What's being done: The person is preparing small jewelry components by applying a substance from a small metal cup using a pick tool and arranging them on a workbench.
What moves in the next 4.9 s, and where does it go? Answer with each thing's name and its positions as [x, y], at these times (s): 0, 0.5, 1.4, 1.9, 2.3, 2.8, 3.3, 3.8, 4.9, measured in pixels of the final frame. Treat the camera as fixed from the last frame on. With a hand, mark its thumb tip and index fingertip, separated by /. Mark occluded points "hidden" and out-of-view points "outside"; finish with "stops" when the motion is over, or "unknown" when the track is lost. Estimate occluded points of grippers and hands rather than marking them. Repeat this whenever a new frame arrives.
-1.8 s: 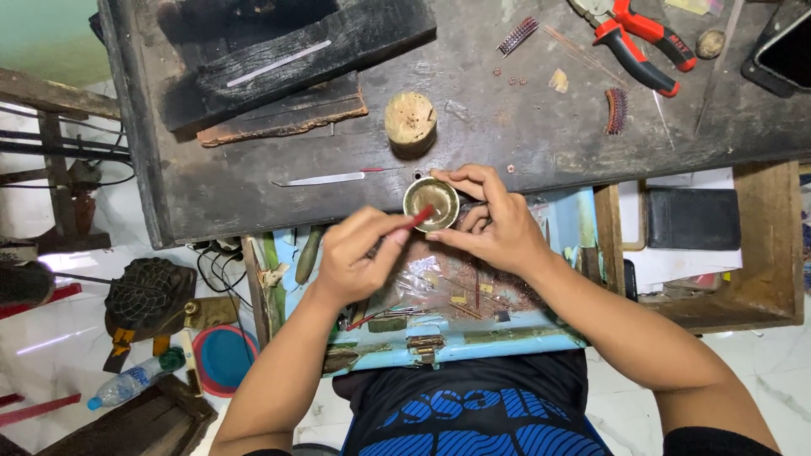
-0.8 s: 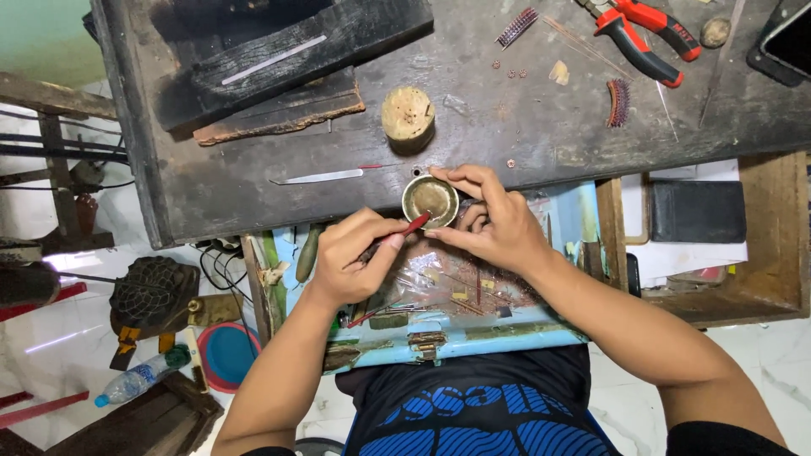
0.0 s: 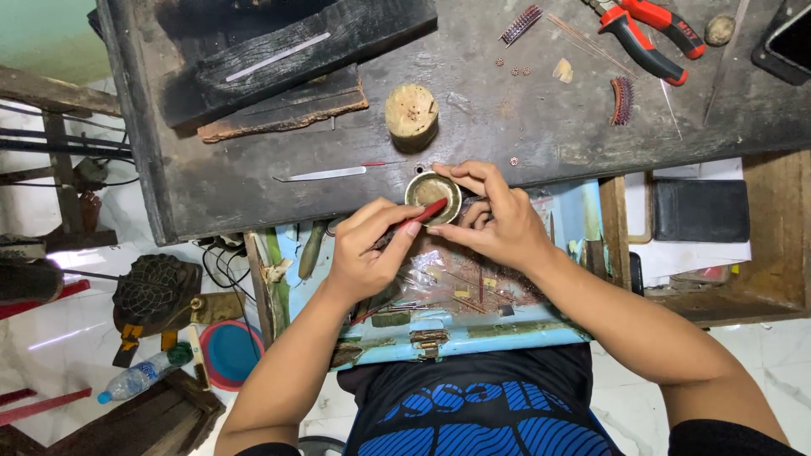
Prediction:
small round metal cup: [432, 199] [434, 199] [442, 184] [427, 188] [355, 140] [357, 134] [358, 135] [357, 135] [354, 141]
small pliers with thin red handles: [403, 229] [389, 222] [415, 308] stops
left hand: [415, 220]/[425, 211] [401, 210]/[409, 202] [435, 238]/[413, 176] [446, 211]/[410, 162] [380, 158]/[328, 121] [383, 150]/[327, 124] [388, 150]/[327, 131] [389, 149]/[329, 129] [387, 163]/[333, 144]
right hand: [439, 228]/[456, 176] [440, 226]/[459, 172] [493, 184]/[514, 154] [505, 178]/[525, 152] [500, 180]/[519, 154] [495, 179]/[515, 153] stops

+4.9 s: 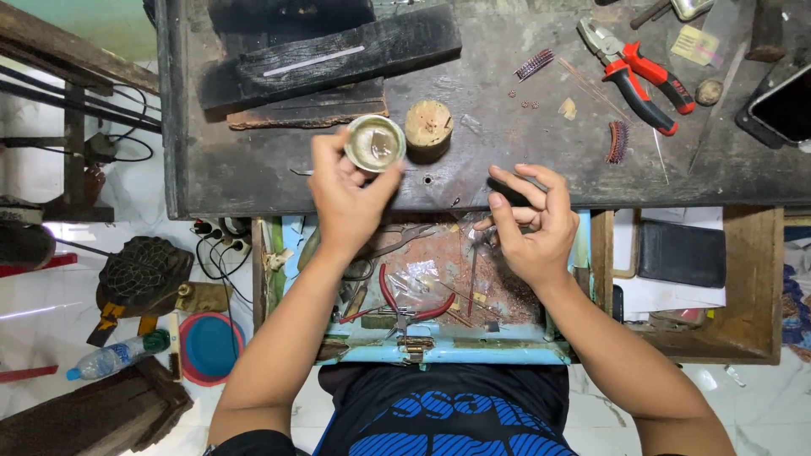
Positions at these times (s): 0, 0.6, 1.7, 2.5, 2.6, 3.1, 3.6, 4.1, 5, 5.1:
small round metal cup: [375, 143] [376, 143] [403, 190] [418, 191] stops
thin red pick tool: [395, 168] [395, 168] [395, 168] [395, 168] [389, 168] [350, 160] [362, 159] [357, 159] [361, 151] [362, 152]
left hand: [403, 167]/[356, 143] [405, 163]/[352, 137] [422, 214]/[380, 178] [385, 197]/[383, 166] [368, 173]/[371, 164] [339, 157]/[335, 163] [351, 159]/[354, 153] [338, 158]/[345, 157] stops
right hand: [499, 194]/[519, 174] [501, 197]/[519, 176] [471, 216]/[497, 213] [456, 235]/[474, 243] [455, 238]/[471, 243] [440, 256]/[451, 259] [441, 262]/[452, 269] [470, 232]/[466, 225] [520, 211]/[522, 162] [519, 212]/[521, 161]

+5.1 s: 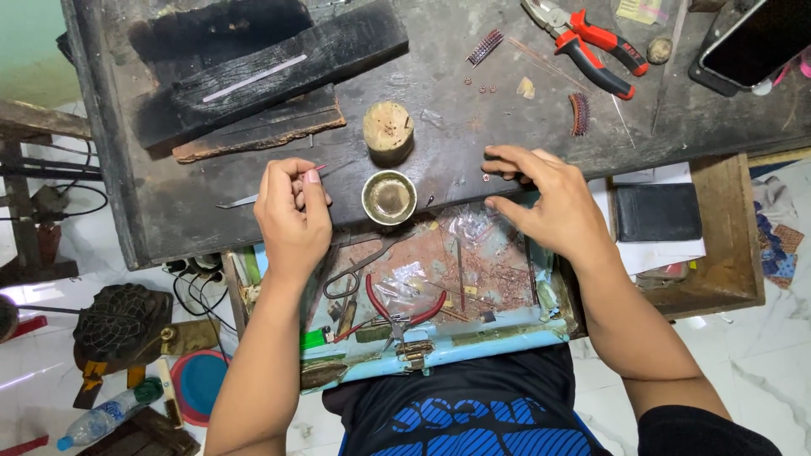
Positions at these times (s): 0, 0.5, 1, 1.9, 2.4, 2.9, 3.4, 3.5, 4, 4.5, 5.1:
thin red pick tool: [323, 167] [323, 167] [322, 169] [322, 171] [354, 200] [369, 199] [371, 198] stops
tiny copper jewelry ring: [487, 176] [489, 190] [489, 192] [478, 189] [438, 181] [425, 192] stops
left hand: [302, 172]/[309, 170] [302, 172]/[311, 170] [303, 173]/[311, 171] [306, 173]/[314, 171] [340, 195]/[342, 194] [358, 203]/[359, 202] [357, 201]/[359, 201] stops
right hand: [494, 201]/[487, 150] [491, 200]/[484, 158] [491, 200]/[480, 167] [486, 190]/[481, 187] [447, 181]/[442, 170] [434, 196]/[434, 188] [431, 199]/[429, 193] [431, 199]/[429, 195] [431, 203]/[430, 195] stops

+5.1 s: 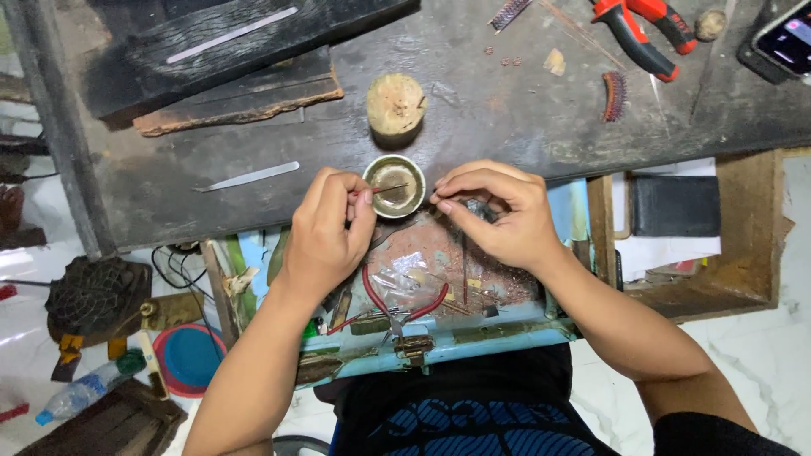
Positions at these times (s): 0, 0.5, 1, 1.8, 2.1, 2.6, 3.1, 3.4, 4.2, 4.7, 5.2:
thin red pick tool: [379, 190] [394, 216] [396, 216] [397, 216] [398, 216] [381, 206] [375, 193] [376, 192] [396, 217] stops
left hand: [363, 191]/[366, 195] [379, 218]/[382, 215] [384, 223]/[387, 215] [384, 222]/[388, 215] [385, 220]/[386, 213] [368, 206]/[371, 203] [360, 196]/[361, 200] [362, 195]/[363, 199] [382, 222]/[386, 217] stops

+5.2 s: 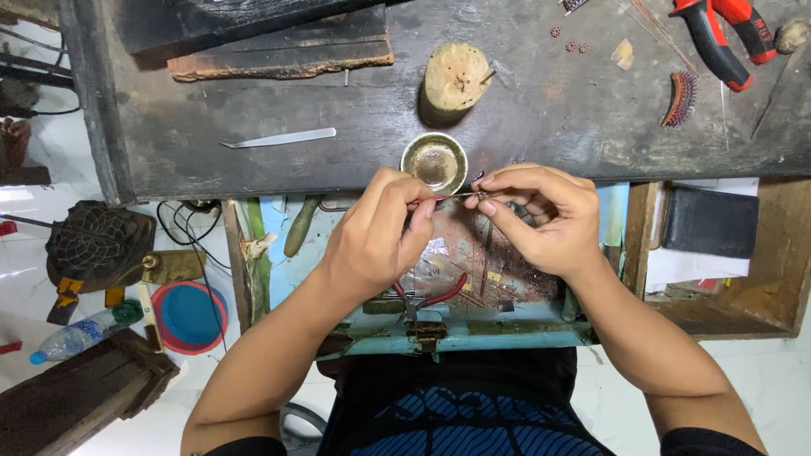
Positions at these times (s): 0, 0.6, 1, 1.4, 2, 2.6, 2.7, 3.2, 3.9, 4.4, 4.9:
thin red pick tool: [440, 198] [417, 174] [417, 172] [423, 187] [439, 199] stops
left hand: [428, 203]/[429, 195] [402, 178]/[402, 178] [405, 176]/[403, 175] [416, 189]/[418, 189] [425, 201]/[426, 196] [425, 203]/[428, 198] [425, 202]/[428, 195] [425, 203]/[429, 195] [427, 203]/[430, 196] [429, 204]/[433, 196] [422, 202]/[425, 195]

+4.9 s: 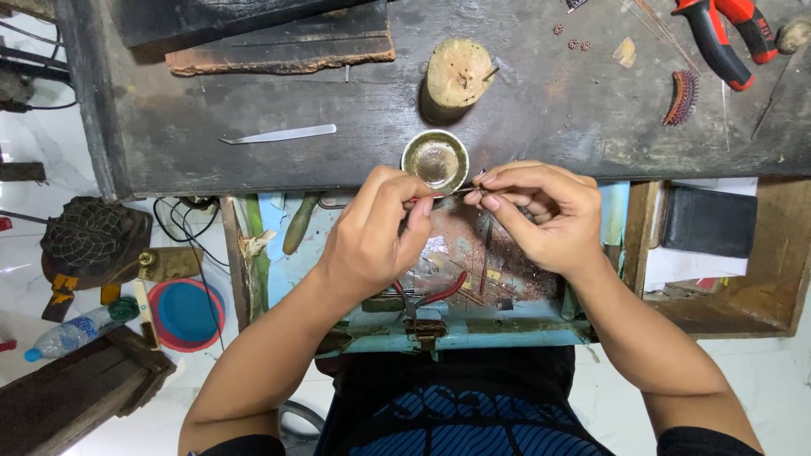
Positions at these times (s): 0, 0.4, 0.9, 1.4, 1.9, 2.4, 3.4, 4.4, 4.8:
thin red pick tool: [438, 196] [418, 172] [421, 172] [441, 196] stops
left hand: [424, 199]/[427, 192] [405, 174]/[404, 176] [407, 175]/[406, 177] [428, 196]/[431, 191] stops

